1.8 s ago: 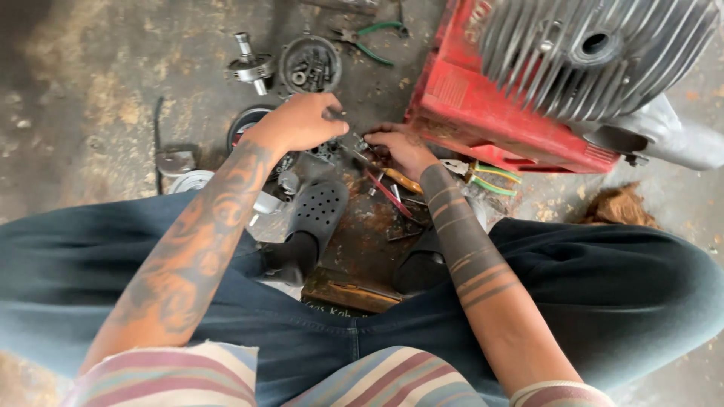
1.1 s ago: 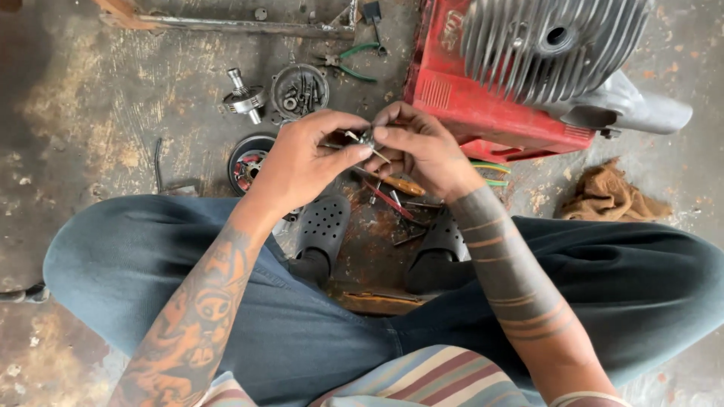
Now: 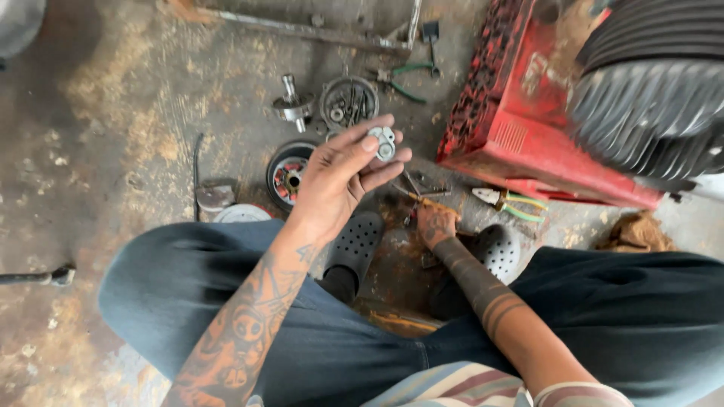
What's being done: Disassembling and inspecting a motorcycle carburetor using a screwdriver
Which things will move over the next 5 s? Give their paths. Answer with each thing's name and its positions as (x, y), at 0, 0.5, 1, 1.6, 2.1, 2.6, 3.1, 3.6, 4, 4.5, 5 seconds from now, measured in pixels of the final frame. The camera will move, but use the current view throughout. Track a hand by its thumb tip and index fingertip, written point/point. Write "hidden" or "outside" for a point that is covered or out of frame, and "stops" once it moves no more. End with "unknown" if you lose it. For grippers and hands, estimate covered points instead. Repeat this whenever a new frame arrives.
small silver carburetor cover with rod: (381, 144) (371, 130) (372, 149) (398, 172) (393, 164) (392, 162) (391, 165) (393, 164) (391, 166) (395, 170) (384, 164)
pink toothbrush: (414, 215) (407, 187) (441, 192) (447, 191) (445, 189) (443, 191) (444, 187) (443, 187) (443, 191) (442, 198) (454, 179)
left hand: (367, 142)/(387, 118) (347, 134)/(369, 100) (348, 160)/(365, 123) (378, 182)/(391, 149) (379, 174)/(385, 138) (378, 168)/(385, 131) (375, 172)/(381, 139) (380, 175)/(383, 144) (379, 175)/(381, 146) (381, 178)/(383, 149) (369, 173)/(374, 139)
right hand: (428, 214)/(429, 207) (411, 206)/(405, 197) (457, 233)/(446, 190) (472, 226)/(458, 187) (485, 212)/(459, 179) (491, 210)/(462, 182) (487, 211)/(460, 179) (482, 213)/(457, 179) (485, 214)/(455, 178) (482, 224)/(453, 192) (482, 215)/(456, 180)

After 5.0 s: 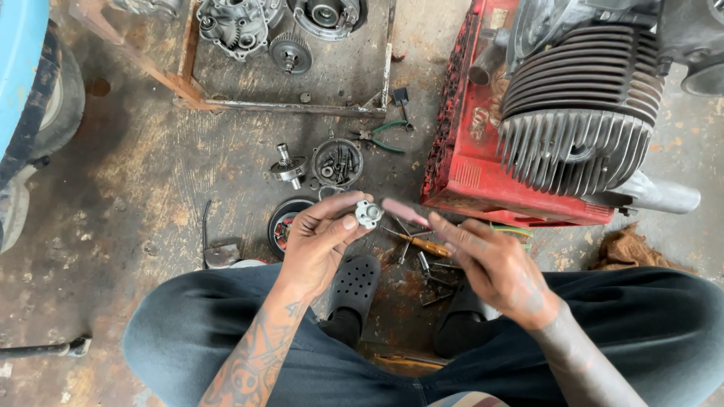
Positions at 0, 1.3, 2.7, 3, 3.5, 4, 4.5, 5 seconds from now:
small silver carburetor cover with rod: (368, 214) (377, 225) (381, 221) (381, 223) (376, 222) stops
pink toothbrush: (428, 223) (419, 235) (432, 239) (436, 236) (443, 232) (435, 240) (437, 240) (426, 238)
left hand: (355, 221)/(359, 195) (360, 225)/(373, 206) (365, 232)/(372, 203) (366, 232)/(372, 203) (361, 231)/(369, 203) (369, 240)/(371, 211) (372, 242)/(376, 213) (359, 240)/(361, 211)
right hand: (449, 251)/(423, 223) (457, 260)/(425, 227) (472, 265)/(444, 228) (472, 264)/(445, 230) (481, 260)/(450, 225) (472, 265)/(445, 229) (478, 267)/(445, 231) (469, 268)/(437, 229)

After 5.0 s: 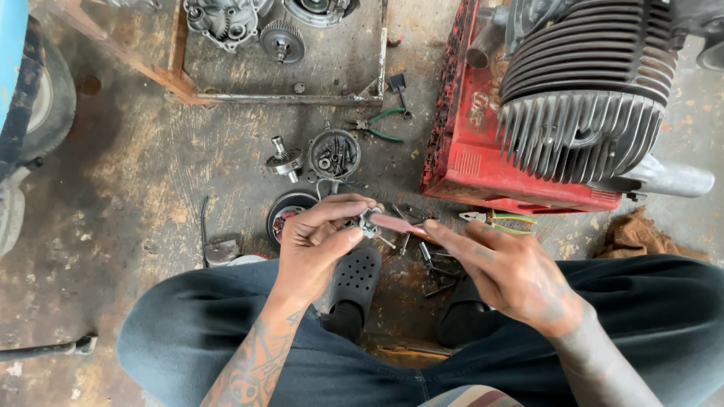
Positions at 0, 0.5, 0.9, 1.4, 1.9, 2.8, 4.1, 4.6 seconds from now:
small silver carburetor cover with rod: (370, 223) (366, 220) (358, 213) (382, 231) (393, 244) (388, 223) (385, 228) (394, 244)
left hand: (354, 237)/(354, 206) (354, 233)/(355, 203) (342, 225)/(346, 196) (362, 230)/(374, 205) (376, 237)/(393, 223) (376, 228)/(388, 211) (370, 222)/(393, 212) (378, 227)/(402, 229)
right hand: (467, 261)/(433, 223) (464, 261)/(430, 222) (466, 252)/(435, 215) (444, 251)/(419, 221) (455, 245)/(426, 222) (449, 244)/(431, 216) (449, 247)/(430, 221) (458, 246)/(431, 231)

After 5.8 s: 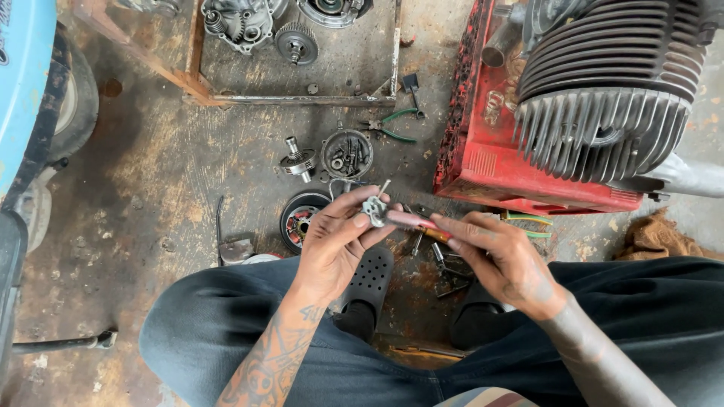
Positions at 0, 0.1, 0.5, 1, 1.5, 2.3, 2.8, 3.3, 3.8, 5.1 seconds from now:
pink toothbrush: (431, 225) (435, 223) (428, 226) (427, 230) (432, 222) (421, 236) (423, 240) (423, 240) (421, 241) (427, 237)
left hand: (368, 220)/(378, 190) (367, 220)/(378, 189) (372, 223)/(380, 192) (371, 221)/(377, 192) (376, 220)/(378, 193) (369, 227)/(372, 200) (369, 221)/(370, 195) (368, 224)/(370, 200) (371, 221)/(374, 196) (357, 218)/(367, 201)
right hand: (456, 245)/(435, 222) (454, 243)/(433, 221) (456, 241)/(433, 221) (458, 243)/(431, 220) (465, 234)/(437, 214) (446, 254)/(424, 228) (452, 256)/(425, 237) (454, 259)/(427, 239) (437, 266)/(415, 235) (461, 248)/(438, 229)

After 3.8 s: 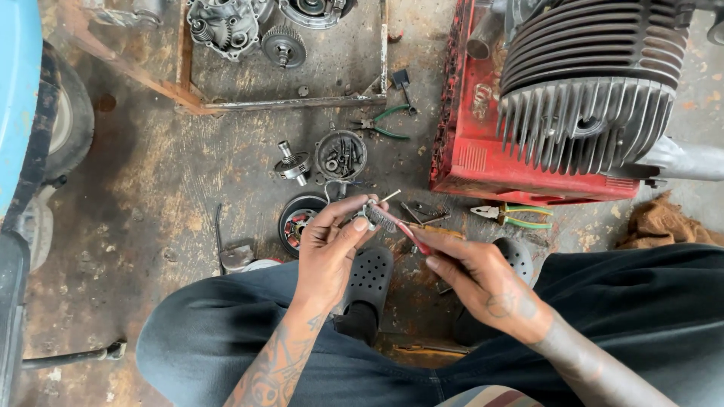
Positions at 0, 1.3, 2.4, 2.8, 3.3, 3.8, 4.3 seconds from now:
small silver carburetor cover with rod: (368, 215) (366, 219) (390, 236) (384, 232) (372, 214) (379, 220) (373, 217)
pink toothbrush: (415, 240) (420, 236) (439, 224) (430, 231) (426, 232) (419, 238) (418, 239)
left hand: (365, 222)/(366, 197) (350, 220)/(359, 202) (372, 230)/(388, 219) (367, 226)/(380, 214) (355, 213)/(368, 198) (363, 217)/(376, 204) (358, 214)/(370, 202)
right hand: (433, 265)/(409, 234) (455, 245)/(431, 227) (463, 242)/(440, 224) (459, 241)/(437, 224) (454, 241)/(433, 225) (447, 248)/(424, 229) (450, 249)/(427, 232)

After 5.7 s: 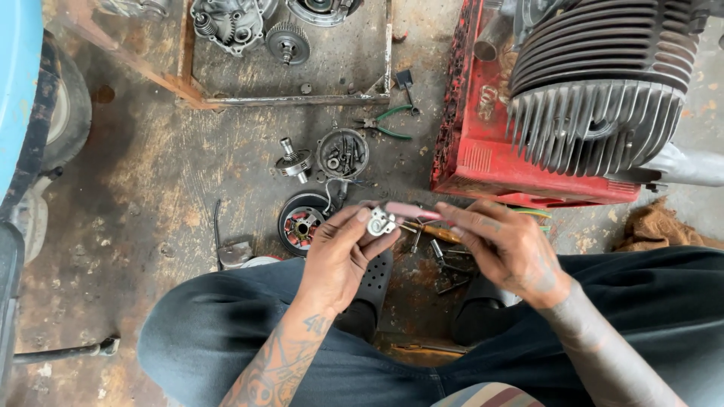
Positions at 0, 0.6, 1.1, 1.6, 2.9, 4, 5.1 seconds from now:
small silver carburetor cover with rod: (381, 222) (332, 196) (336, 204) (365, 210) (392, 224) (412, 201) (421, 208)
pink toothbrush: (436, 216) (435, 216) (450, 270) (449, 275) (449, 275) (449, 275) hidden
left hand: (366, 216)/(377, 204) (315, 191)/(326, 182) (337, 202)/(337, 187) (370, 213)/(366, 198) (383, 230)/(385, 219) (413, 213)/(412, 192) (421, 226)/(413, 201)
right hand: (456, 230)/(436, 213) (449, 230)/(441, 215) (445, 269)/(438, 268) (434, 250)/(429, 234) (404, 225)/(401, 223) (438, 203)/(430, 197) (424, 225)/(418, 190)

